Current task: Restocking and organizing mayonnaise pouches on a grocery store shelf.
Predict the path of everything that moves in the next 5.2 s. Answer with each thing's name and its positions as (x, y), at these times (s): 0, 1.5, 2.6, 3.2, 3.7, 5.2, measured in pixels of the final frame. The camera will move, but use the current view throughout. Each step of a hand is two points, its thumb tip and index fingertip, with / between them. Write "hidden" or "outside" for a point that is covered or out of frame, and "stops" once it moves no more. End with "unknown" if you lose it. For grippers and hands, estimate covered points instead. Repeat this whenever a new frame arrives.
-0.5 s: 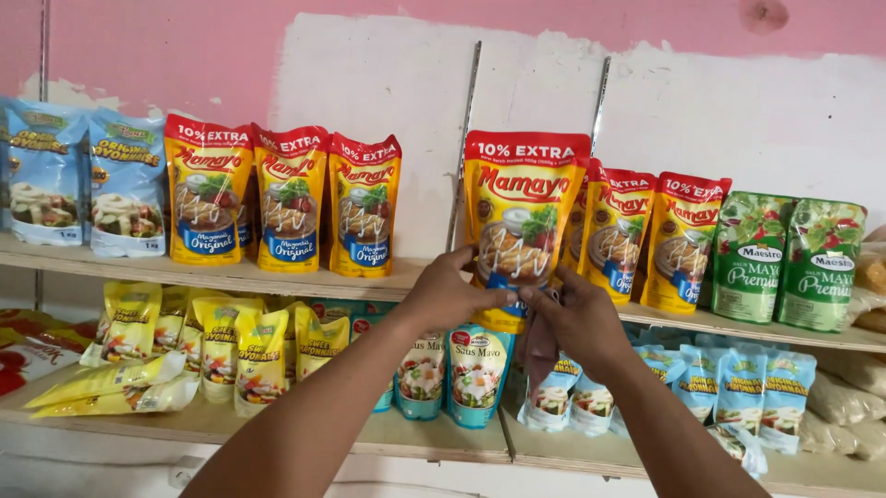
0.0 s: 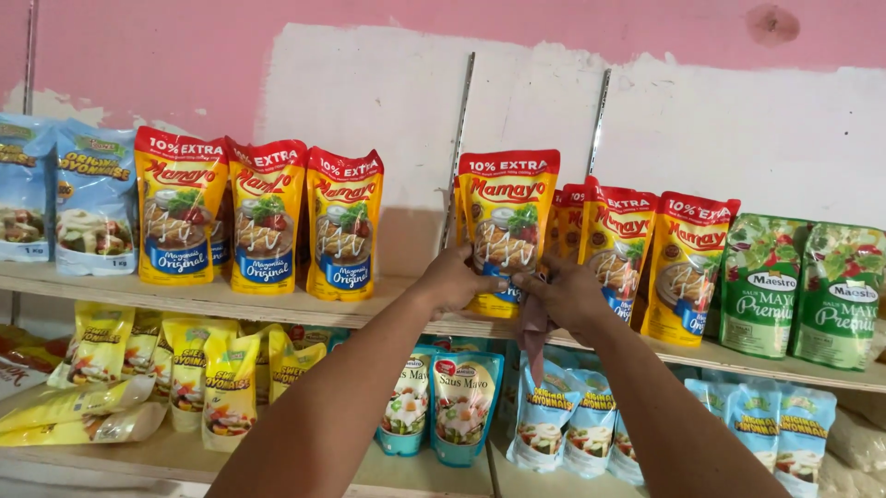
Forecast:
yellow Mamayo mayonnaise pouch: (507, 231) (489, 230) (493, 231) (487, 241) (487, 241) hidden
small mauve wiping cloth: (533, 329) (516, 298) hidden hidden hidden outside
left hand: (504, 284)/(496, 263) (494, 268)/(469, 217) (495, 296)/(478, 291) (471, 331)/(448, 330) (408, 455)/(408, 394) outside
right hand: (516, 278)/(529, 266) (501, 270)/(512, 262) (502, 291)/(513, 285) (494, 324)/(503, 301) (423, 462)/(412, 440) outside

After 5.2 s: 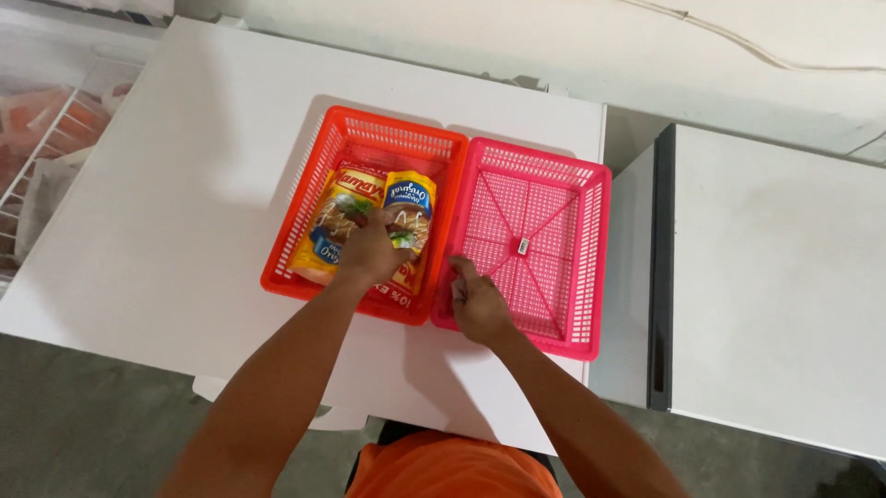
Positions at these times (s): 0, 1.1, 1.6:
yellow Mamayo mayonnaise pouch: (406, 230) (514, 246) (510, 263)
small mauve wiping cloth: (458, 288) hidden (510, 226)
left hand: (412, 254)/(384, 218) (520, 253)/(494, 212) (522, 248)/(516, 208)
right hand: (457, 294)/(453, 262) (515, 347)/(513, 349) (533, 207)/(536, 186)

